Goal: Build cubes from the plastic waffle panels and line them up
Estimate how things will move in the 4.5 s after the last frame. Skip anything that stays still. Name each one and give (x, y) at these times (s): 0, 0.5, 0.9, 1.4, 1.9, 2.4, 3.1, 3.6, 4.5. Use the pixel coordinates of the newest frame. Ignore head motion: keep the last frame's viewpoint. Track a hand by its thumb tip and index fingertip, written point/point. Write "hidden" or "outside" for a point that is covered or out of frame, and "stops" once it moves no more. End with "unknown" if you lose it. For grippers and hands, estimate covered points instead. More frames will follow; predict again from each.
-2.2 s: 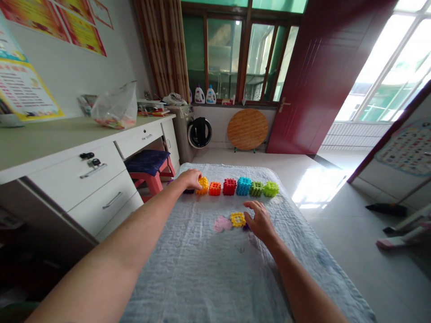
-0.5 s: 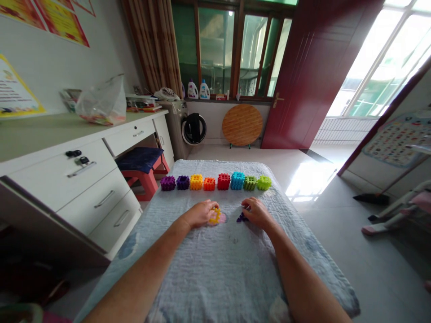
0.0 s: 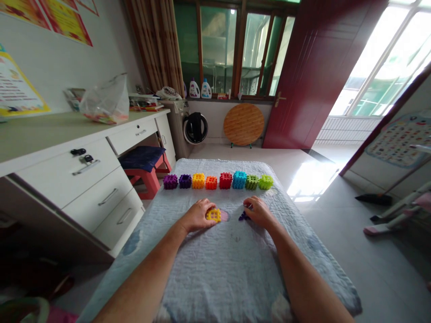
yellow waffle panel: (213, 215) (210, 211) (210, 208) (197, 176) stops
purple waffle panel: (244, 215) (246, 214) (245, 205) (242, 211) (242, 210) (243, 211) (232, 214) (215, 212) (171, 178)
left hand: (217, 223)/(217, 212) (213, 219)/(213, 209) (212, 215)/(212, 204) (199, 183)/(199, 174) (198, 179)/(200, 172) (198, 179)/(203, 169) (221, 224)/(222, 207) (208, 213)/(213, 210) (183, 183)/(182, 181)
right hand: (248, 209)/(243, 207) (245, 219)/(243, 211) (246, 207)/(244, 206) (239, 214)/(239, 211) (240, 215)/(239, 211) (244, 215)/(238, 209) (238, 219)/(231, 214) (233, 221)/(224, 207) (236, 218)/(229, 210)

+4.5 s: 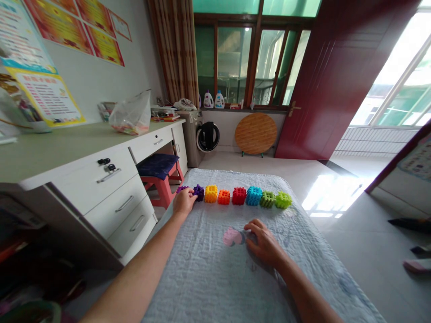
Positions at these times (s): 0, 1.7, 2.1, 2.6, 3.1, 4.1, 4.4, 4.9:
stack of purple panels: (181, 192) (186, 197) (202, 212) (226, 218) (225, 215) (229, 230) (228, 224) (230, 223)
stack of dark violet panels: (199, 193) (199, 193) (199, 193) (199, 193) (200, 191) (197, 205) stops
stack of yellow panels: (211, 194) (211, 194) (211, 194) (211, 194) (211, 194) (217, 204) stops
left hand: (196, 196)/(195, 194) (182, 207)/(187, 197) (203, 220)/(204, 203) (228, 235)/(227, 206) (211, 192)/(204, 184) (228, 251)/(227, 214) (223, 238)/(215, 206) (221, 234)/(211, 202)
right hand: (251, 241)/(243, 231) (253, 234)/(248, 231) (253, 234)/(248, 231) (252, 234)/(247, 230) (252, 235)/(247, 230) (249, 228)/(244, 224) (237, 204)/(234, 185) (230, 203)/(230, 191)

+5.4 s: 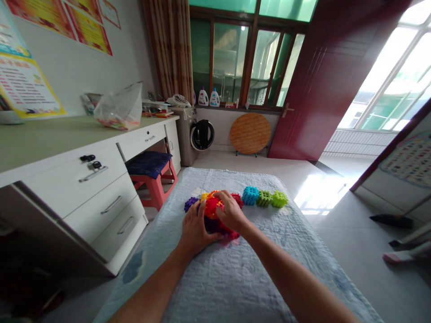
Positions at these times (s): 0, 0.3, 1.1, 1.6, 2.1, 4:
stack of dark violet panels: (191, 205) (191, 205) (198, 206) (197, 215) stops
stack of yellow panels: (207, 197) (207, 197) (214, 199) (219, 203) (217, 198) (217, 198)
stack of orange panels: (214, 205) (209, 207) (224, 206) (234, 200) (234, 200) hidden
stack of red panels: (222, 209) (229, 221) (242, 227) stops
stack of light blue panels: (251, 196) (251, 196) (251, 196) (249, 195) (242, 196) (236, 206)
left hand: (220, 234)/(204, 200) (219, 232)/(200, 200) (206, 210)/(197, 192) (226, 240)/(221, 207) (232, 247)/(239, 229) (234, 244)/(233, 217)
right hand: (219, 209)/(213, 195) (209, 210)/(213, 188) (228, 205)/(225, 198) (251, 196)/(244, 184) (243, 205)/(240, 192) (255, 197)/(256, 196)

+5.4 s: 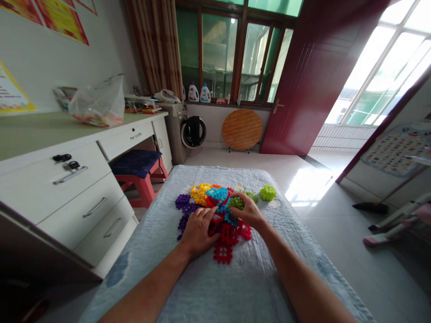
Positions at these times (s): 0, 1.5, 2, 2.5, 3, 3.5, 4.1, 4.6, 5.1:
stack of olive green panels: (237, 203) (226, 222) (239, 233) (239, 233) (239, 233) (239, 233) (239, 233) hidden hidden
stack of lime green panels: (268, 193) (268, 193) (267, 193) (259, 195) (263, 193) (261, 189) (251, 189) (220, 205) (213, 217)
left hand: (219, 234)/(218, 208) (222, 238)/(219, 217) (199, 210)/(198, 207) (192, 207)/(186, 200) (194, 209)/(186, 199) (196, 209)/(187, 199) (199, 208)/(189, 199) (209, 216)/(196, 194) (201, 210)/(199, 209)
right hand: (234, 209)/(231, 199) (231, 208)/(226, 205) (265, 198)/(268, 180) (262, 203)/(260, 189) (263, 200)/(265, 186) (263, 195)/(265, 183) (259, 196)/(258, 185) (217, 212)/(216, 193) (247, 201)/(245, 189)

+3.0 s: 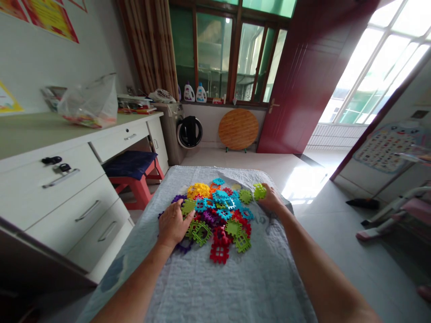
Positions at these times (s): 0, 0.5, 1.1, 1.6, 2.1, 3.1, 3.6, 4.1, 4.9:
stack of lime green panels: (259, 192) (258, 188) (248, 189) (216, 205) (209, 217) (211, 227) stops
pile of mixed waffle panels: (212, 218) (212, 218) (212, 218) (212, 218) (212, 218) (210, 219) (205, 218) (203, 219) (212, 220)
left hand: (191, 210)/(183, 200) (193, 210)/(184, 199) (195, 208)/(185, 200) (206, 216)/(192, 195) (198, 210)/(195, 209) (205, 222)/(196, 200) (192, 213)/(192, 204) (209, 232)/(202, 208) (209, 229)/(203, 202)
right hand: (260, 199)/(261, 185) (260, 194)/(262, 182) (256, 195)/(254, 184) (213, 212)/(212, 193) (244, 200)/(242, 189) (212, 210)/(208, 199) (188, 200)/(195, 180) unknown

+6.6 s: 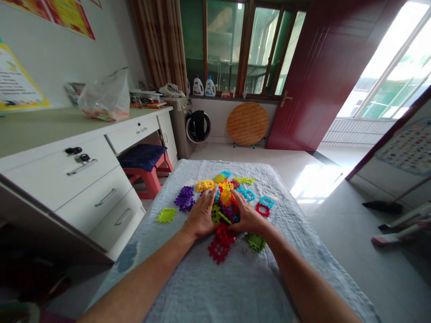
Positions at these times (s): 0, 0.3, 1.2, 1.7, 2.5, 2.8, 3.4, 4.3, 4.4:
pile of mixed waffle panels: (224, 209) (228, 202) (225, 215) (227, 208) (228, 214) (228, 214) (227, 213) (225, 219) (224, 221)
left hand: (222, 221)/(216, 188) (230, 204)/(215, 177) (208, 238)/(206, 200) (220, 217)/(216, 192) (228, 191)/(219, 172) (224, 196)/(225, 188) (225, 193)/(229, 187) (217, 207)/(223, 189) (219, 210)/(224, 192)
right hand: (230, 229)/(231, 190) (232, 207)/(238, 183) (233, 209)/(243, 190) (230, 211)/(235, 191) (257, 196)/(259, 191) (251, 198)/(251, 193) (249, 196)/(245, 190) (240, 205)/(238, 197) (239, 207)/(238, 198)

